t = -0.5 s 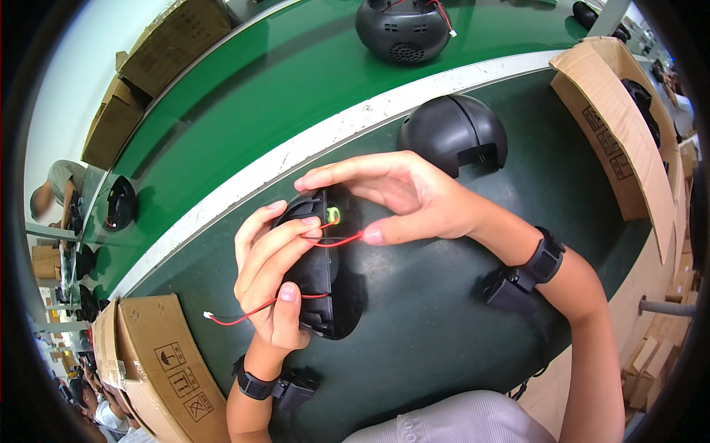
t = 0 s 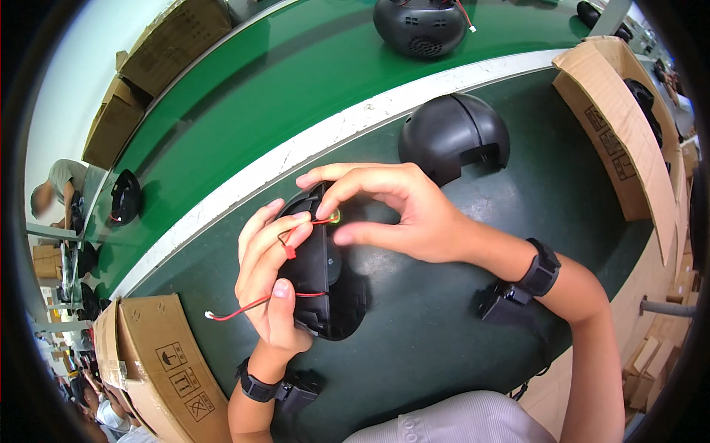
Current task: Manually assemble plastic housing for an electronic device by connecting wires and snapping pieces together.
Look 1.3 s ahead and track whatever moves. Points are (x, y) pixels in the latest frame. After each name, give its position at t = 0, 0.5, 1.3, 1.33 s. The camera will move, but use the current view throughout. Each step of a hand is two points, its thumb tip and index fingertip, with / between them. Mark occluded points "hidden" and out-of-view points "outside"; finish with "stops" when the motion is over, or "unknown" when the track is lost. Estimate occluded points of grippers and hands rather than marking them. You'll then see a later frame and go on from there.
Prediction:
black plastic housing piece with red wires: (312, 264) (318, 264) (341, 266) (344, 264)
left hand: (291, 287)/(308, 227) (302, 285)/(318, 227) (328, 284)/(348, 243) (331, 283)/(351, 242)
right hand: (348, 241)/(323, 212) (343, 229)/(348, 224) (418, 178)/(404, 114) (439, 159)/(427, 89)

